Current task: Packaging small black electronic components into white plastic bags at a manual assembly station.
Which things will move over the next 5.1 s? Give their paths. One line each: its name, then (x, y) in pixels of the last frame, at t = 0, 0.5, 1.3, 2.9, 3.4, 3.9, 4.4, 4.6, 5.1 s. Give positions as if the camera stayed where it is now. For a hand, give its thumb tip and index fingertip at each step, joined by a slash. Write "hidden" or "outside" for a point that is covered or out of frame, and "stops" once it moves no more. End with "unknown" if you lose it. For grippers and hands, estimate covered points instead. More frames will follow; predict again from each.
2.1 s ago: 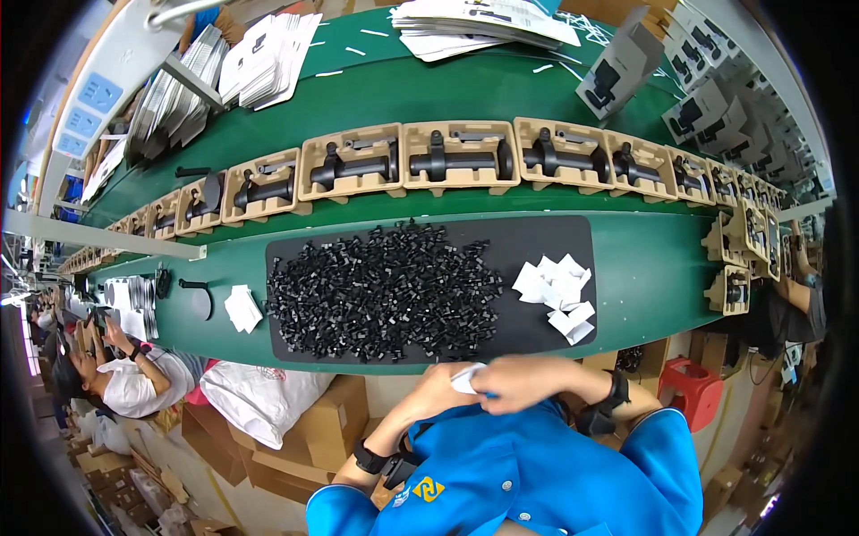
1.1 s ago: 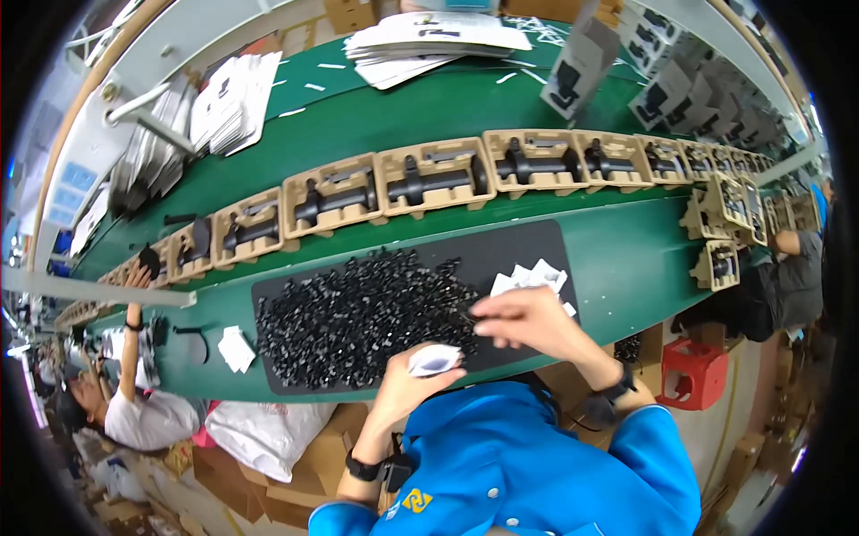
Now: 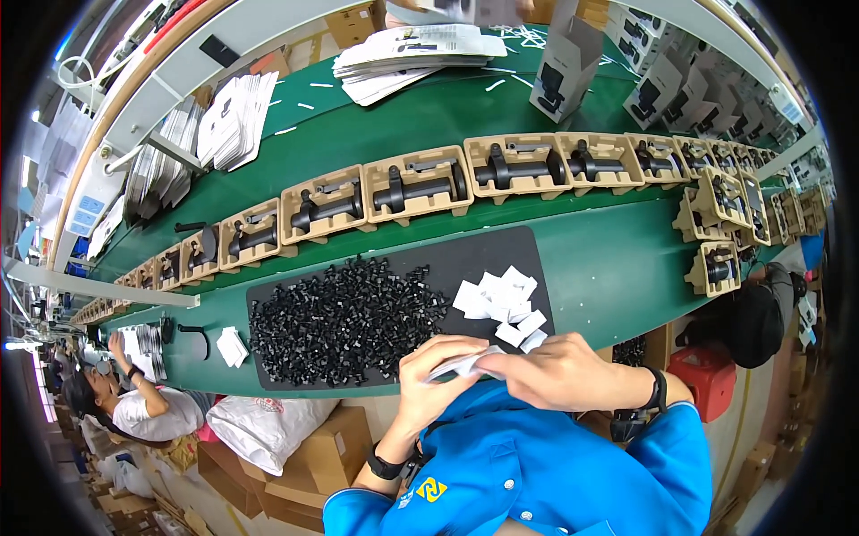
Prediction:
small stack of white bags: (454, 367) (445, 347) (311, 368) hidden hidden hidden hidden (342, 334) (398, 266)
small white bag: (479, 360) (486, 361) (323, 385) hidden hidden hidden hidden hidden hidden
black disc with arm: (209, 243) (209, 243) (209, 243) (331, 282) (458, 335) (627, 199) (626, 161) (619, 161) (462, 176)
grey-faced black disc with arm: (197, 344) (197, 344) (197, 344) (177, 345) hidden hidden hidden (322, 327) hidden
left hand: (481, 373)/(478, 346) (456, 354)/(465, 334) (313, 367)/(322, 354) (175, 343)/(166, 347) (162, 324)/(163, 323) (193, 352)/(182, 334) (292, 362)/(280, 329) (327, 331)/(317, 314) (418, 258)/(417, 249)
right hand: (514, 383)/(495, 358) (512, 356)/(488, 348) (321, 375)/(323, 369) (319, 305)/(338, 293) (449, 344)/(485, 327) (625, 215)/(648, 186) (633, 170)/(635, 149) (631, 168)/(632, 154) (577, 189)/(576, 175)

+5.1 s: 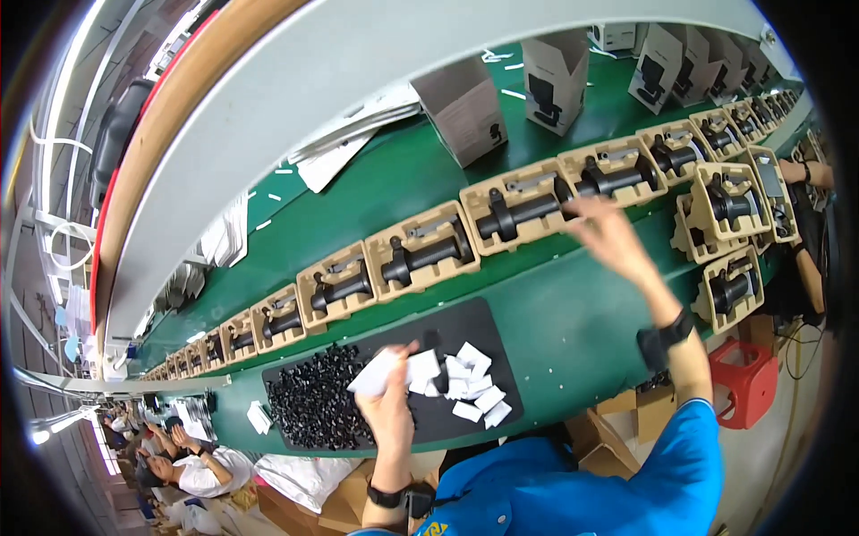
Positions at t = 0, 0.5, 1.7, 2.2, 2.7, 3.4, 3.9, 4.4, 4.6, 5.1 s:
small stack of white bags: (377, 373) (426, 355) (324, 398) (303, 417) (327, 431) (392, 384) (346, 332) (453, 222) (466, 215) (472, 213)
grey-faced black disc with arm: hidden hidden (351, 387) (300, 410) (315, 417) (299, 423) stops
folded white packet: hidden hidden hidden hidden (436, 375) (566, 229) (563, 190) (557, 195) stops
folded white packet: hidden hidden hidden hidden hidden (404, 396) (370, 336) (464, 247) (475, 250) (482, 231)
left hand: (396, 363)/(397, 352) (449, 351)/(453, 345) (327, 386)/(336, 379) (307, 415)/(304, 410) (327, 432)/(324, 427) (396, 394)/(387, 377) (368, 334)/(360, 325) (456, 234)/(448, 234) (465, 229)/(462, 228) (468, 218)/(469, 228)
right hand: (583, 232)/(581, 213) (528, 355)/(542, 345) (505, 332)/(500, 310) (462, 402)/(457, 389) (440, 392)/(440, 373) (570, 240)/(577, 228) (572, 190)/(578, 197) (508, 251)/(516, 232) (469, 265)/(479, 255) (463, 250)/(490, 254)

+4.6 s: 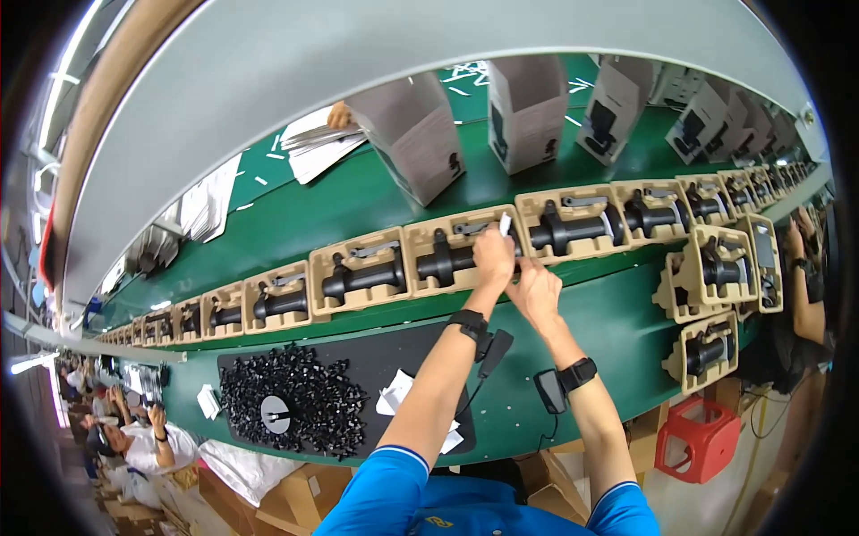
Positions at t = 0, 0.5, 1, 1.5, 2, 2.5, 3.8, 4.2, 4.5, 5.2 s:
small stack of white bags: (505, 224) (507, 222) (407, 302) (292, 422) (204, 403) (159, 344) (167, 322) stops
grey-faced black disc with arm: (275, 414) (275, 414) (275, 414) (279, 414) (244, 407) (261, 304) (226, 317) (280, 295) (317, 280) (376, 258)
black disc with arm: hidden hidden (190, 326) (190, 326) (190, 326) (171, 327) (178, 327) hidden hidden hidden
folded white packet: (511, 260) (517, 243) hidden hidden hidden hidden hidden hidden hidden hidden
left hand: (502, 237)/(497, 235) (504, 227)/(499, 237) (409, 312)/(417, 301) (292, 423)/(291, 416) (202, 397)/(209, 389) (165, 341)/(165, 337) (168, 329)/(164, 322) (187, 343)/(187, 339) (168, 330)/(165, 320) (172, 326)/(171, 320)
right hand: (507, 274)/(518, 266) (499, 258)/(522, 266) (531, 235)/(540, 239) (460, 285)/(469, 272) (232, 420)/(228, 389) (255, 306)/(253, 282) (212, 321)/(209, 306) (220, 324)/(219, 311) (224, 328)/(226, 313) (366, 431)/(375, 422)

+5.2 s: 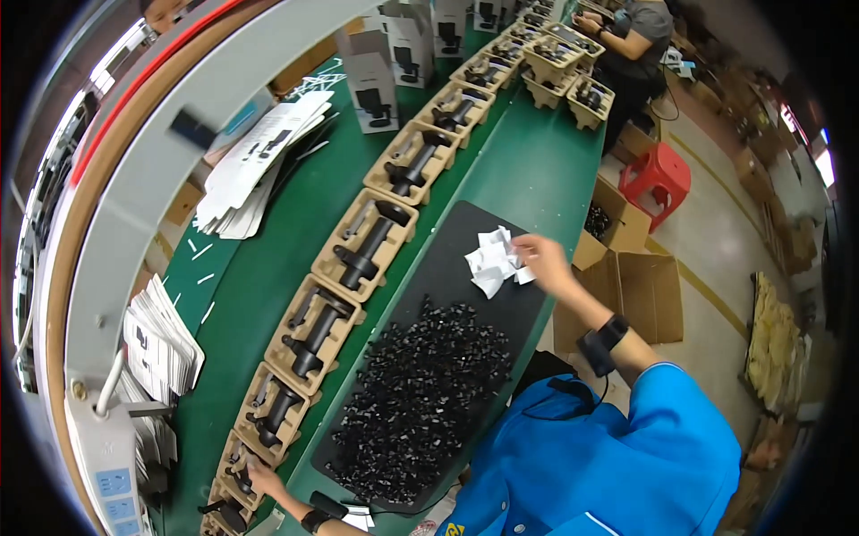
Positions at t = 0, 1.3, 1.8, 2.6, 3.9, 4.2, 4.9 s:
small stack of white bags: (251, 462) (504, 297) (526, 301) (451, 305) (466, 427) (463, 401) (425, 481)
folded white packet: (523, 263) (548, 262) (471, 129) hidden hidden hidden hidden
folded white packet: hidden (528, 286) (518, 302) (461, 295) (385, 200) hidden hidden
left hand: (257, 461)/(249, 459) (507, 295)/(501, 285) (530, 310)/(525, 302) (470, 295)/(461, 294) (463, 416)/(448, 408) (452, 391)/(445, 378) (438, 478)/(442, 460)
right hand: (518, 252)/(515, 244) (552, 271)/(551, 257) (470, 132)/(466, 130) (424, 146)/(423, 136) (390, 212)/(387, 208) (489, 395)/(427, 375) (447, 498)/(415, 482)

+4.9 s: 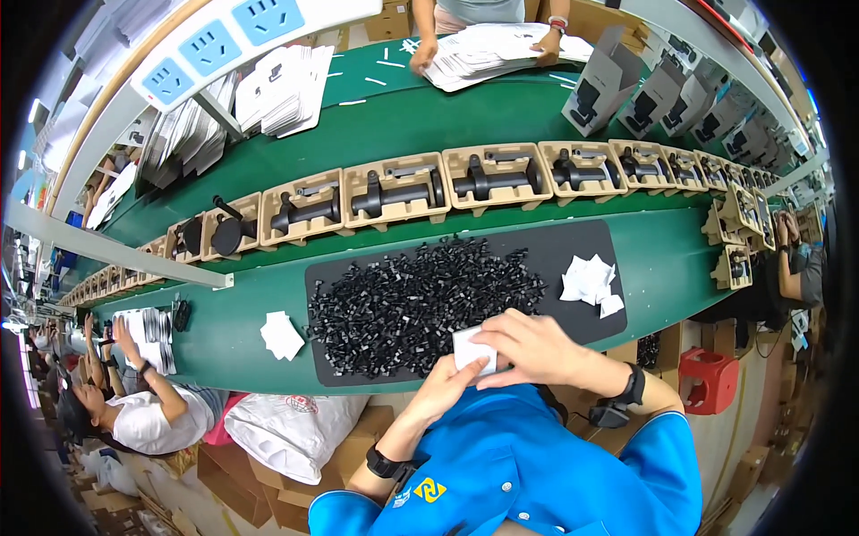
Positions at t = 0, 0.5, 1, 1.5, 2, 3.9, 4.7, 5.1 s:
small stack of white bags: (474, 350) (461, 393) (405, 359) (427, 355) (409, 371) (355, 339) (402, 319) (345, 312)
small white bag: (474, 346) (457, 378) (405, 335) (418, 336) (389, 355) (343, 354) (412, 336) (531, 161)
pinch of small black clips: hidden hidden (464, 263) (429, 345) (414, 377) hidden hidden hidden
left hand: (479, 360)/(491, 350) (474, 413)/(478, 390) (434, 368)/(429, 349) (447, 367)/(446, 344) (423, 385)/(433, 362) (362, 348)/(377, 324) (408, 325)/(413, 319) (348, 301)/(355, 295)
right hand: (485, 378)/(480, 340) (483, 414)/(481, 397) (463, 274)/(466, 275) (450, 354)/(446, 341) (448, 383)/(426, 361) (410, 364)/(382, 356) (424, 340)/(437, 338) (532, 175)/(538, 178)

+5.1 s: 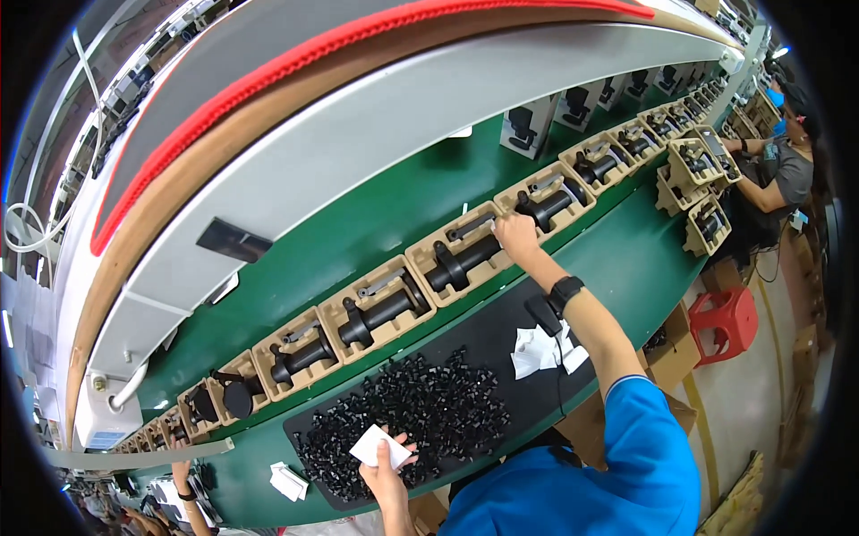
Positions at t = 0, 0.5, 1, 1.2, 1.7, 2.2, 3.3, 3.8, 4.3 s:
small stack of white bags: (380, 449) (372, 468) (382, 476) (380, 474) (405, 459) (396, 475) (372, 517) (384, 524) (345, 517)
small white bag: (495, 226) (497, 233) (498, 238) (501, 241) (484, 268) hidden hidden hidden hidden
small white bag: hidden hidden hidden hidden hidden hidden (372, 514) (377, 523) (345, 512)
left hand: (379, 440)/(382, 428) (371, 460)/(372, 447) (381, 469)/(385, 457) (380, 468)/(385, 456) (408, 464)/(412, 445) (410, 482)/(417, 466) (377, 513)/(398, 501) outside/(402, 521) (367, 519)/(359, 516)
right hand: (497, 233)/(505, 233) (500, 233)/(501, 230) (510, 232)/(497, 215) (510, 229)/(500, 220) (437, 436)/(407, 395) (420, 501)/(393, 489) (380, 511)/(358, 503) outside/(387, 535) (384, 415)/(390, 407)

